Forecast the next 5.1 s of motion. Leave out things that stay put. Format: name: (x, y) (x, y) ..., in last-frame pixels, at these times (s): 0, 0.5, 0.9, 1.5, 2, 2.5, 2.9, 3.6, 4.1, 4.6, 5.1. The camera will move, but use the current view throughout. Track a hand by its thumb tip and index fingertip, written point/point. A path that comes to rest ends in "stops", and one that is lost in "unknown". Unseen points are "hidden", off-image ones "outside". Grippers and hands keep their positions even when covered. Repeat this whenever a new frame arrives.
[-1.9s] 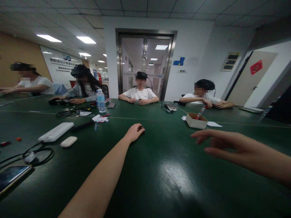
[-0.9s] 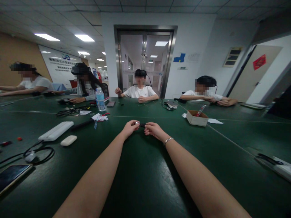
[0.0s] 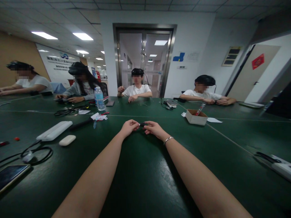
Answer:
left hand: (140, 124)/(138, 124) (140, 123)/(138, 125) (140, 123)/(138, 125) (139, 123)/(138, 126) (139, 123)/(137, 126) (140, 123)/(138, 126) (141, 124)/(138, 125) (140, 123)/(138, 127) (139, 122)/(137, 128) (138, 121)/(136, 129) (136, 121)/(135, 130)

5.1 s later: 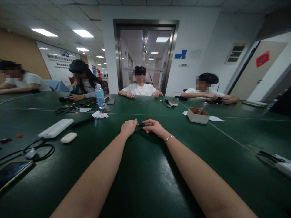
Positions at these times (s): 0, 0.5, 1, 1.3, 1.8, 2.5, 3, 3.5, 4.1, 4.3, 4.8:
left hand: (137, 119)/(136, 128) (137, 119)/(136, 128) (138, 118)/(137, 126) (140, 119)/(138, 126) (140, 122)/(140, 121) stops
right hand: (144, 129)/(143, 123) (143, 128)/(143, 123) (144, 123)/(144, 126) (146, 121)/(145, 126) (146, 120)/(146, 126) (144, 125)/(144, 125) stops

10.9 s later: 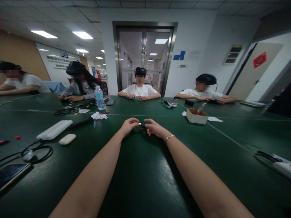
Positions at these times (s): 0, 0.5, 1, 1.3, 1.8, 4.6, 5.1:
right hand: (144, 125)/(145, 120) (144, 126)/(144, 121) (144, 126)/(143, 121) (144, 126)/(143, 121) (142, 130)/(141, 127) (140, 128)/(140, 125) (140, 127)/(140, 124)

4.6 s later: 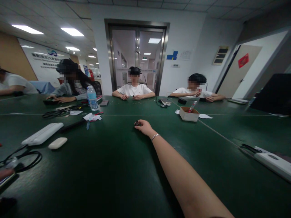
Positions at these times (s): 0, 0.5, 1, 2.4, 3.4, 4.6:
right hand: (135, 127)/(135, 125) (135, 127)/(135, 123) (138, 125)/(137, 122) stops

